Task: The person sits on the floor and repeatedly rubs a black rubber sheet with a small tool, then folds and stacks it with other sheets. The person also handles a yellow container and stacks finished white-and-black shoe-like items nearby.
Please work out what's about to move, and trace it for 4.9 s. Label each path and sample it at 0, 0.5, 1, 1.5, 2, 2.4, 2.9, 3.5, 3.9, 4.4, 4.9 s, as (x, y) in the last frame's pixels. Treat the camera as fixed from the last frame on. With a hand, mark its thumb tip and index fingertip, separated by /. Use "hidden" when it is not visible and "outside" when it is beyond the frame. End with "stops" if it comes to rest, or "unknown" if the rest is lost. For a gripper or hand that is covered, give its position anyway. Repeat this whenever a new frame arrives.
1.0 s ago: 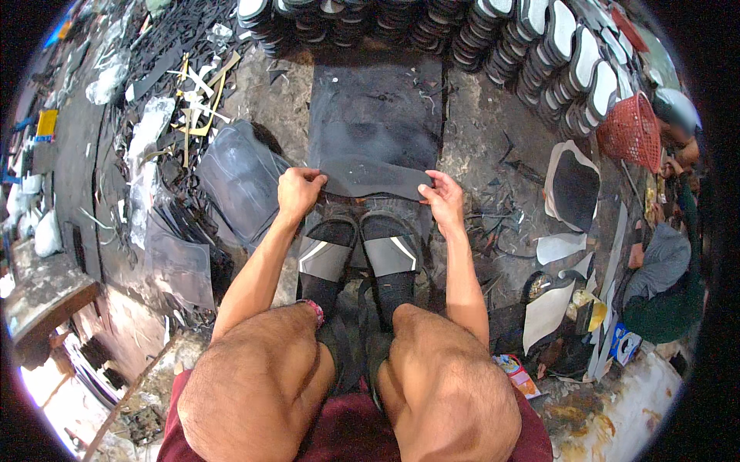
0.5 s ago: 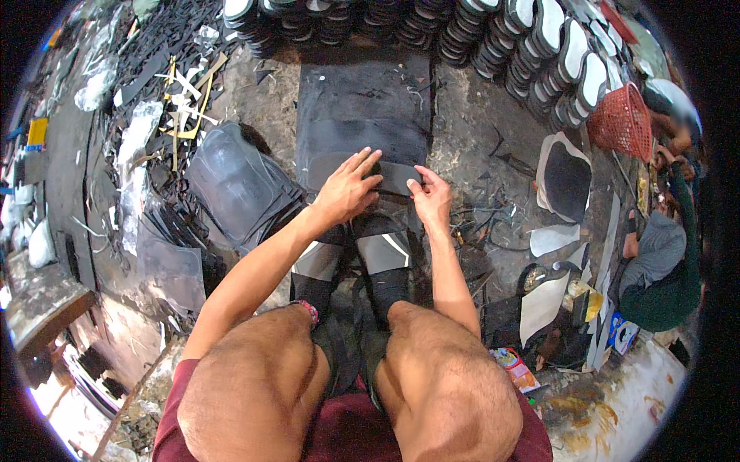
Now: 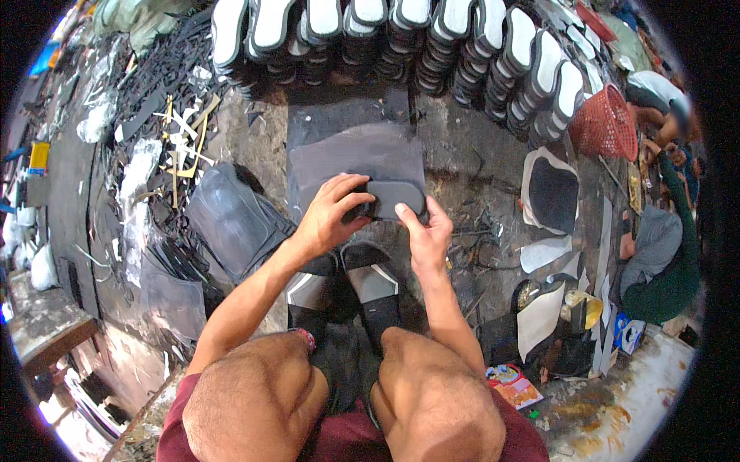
large dark rubber sheet: (353, 162) (351, 120) (370, 131) (350, 147) (232, 217) stops
grey rubber sole cutout: (382, 199) hidden hidden hidden (353, 210) stops
white-and-black sandal sole: (229, 29) (229, 29) (229, 29) (229, 29) (229, 29) (233, 21) outside (356, 154) (370, 164) (395, 221) (362, 185)
grey rubber sole cutout with scuff marks: hidden hidden hidden hidden hidden hidden hidden (474, 119) (492, 188) (537, 193) (457, 149)
left hand: (369, 225)/(369, 189) (343, 181)/(352, 174) (356, 218)/(356, 188) (345, 233)/(339, 217) (244, 79)/(207, 54) (238, 57)/(226, 43) (169, 9)/(180, 19) (335, 161)/(305, 138) (336, 192)/(316, 163) (349, 233)/(356, 217) (327, 200)/(317, 179)
right hand: (402, 207)/(412, 190) (399, 182)/(410, 148) (410, 178)/(408, 160) (411, 141)/(441, 114) (434, 164)/(466, 145) (400, 119)/(406, 98) (231, 85)/(228, 75) (531, 134)/(552, 123) (540, 218)/(553, 214) (574, 233)/(583, 232) (512, 179)/(525, 163)

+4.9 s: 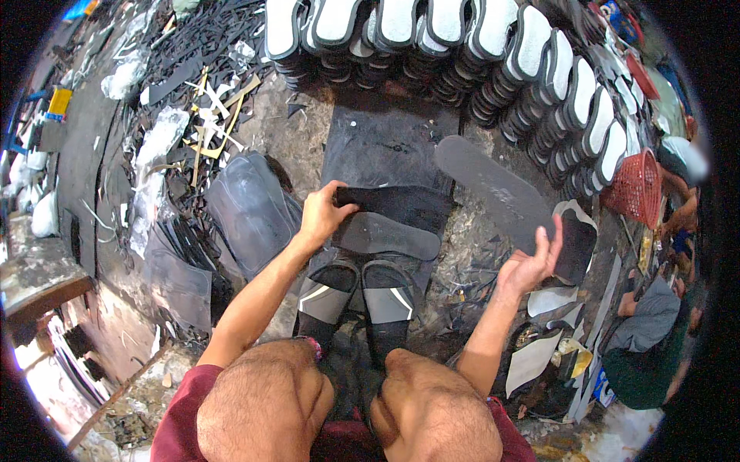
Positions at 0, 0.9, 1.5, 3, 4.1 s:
white-and-black sandal sole: (394, 204) (391, 213) (385, 216) (381, 220) (419, 193)
grey rubber sole cutout with scuff marks: (497, 191) (393, 204) (389, 206) (384, 207) hidden
left hand: (354, 210)/(348, 187) (344, 199)/(335, 193) (346, 198)/(336, 193) (339, 197)/(337, 183) (384, 257)/(381, 203)
right hand: (543, 232)/(558, 218) (436, 215)/(448, 198) (432, 216)/(444, 201) (415, 234)/(429, 223) (437, 238)/(461, 237)

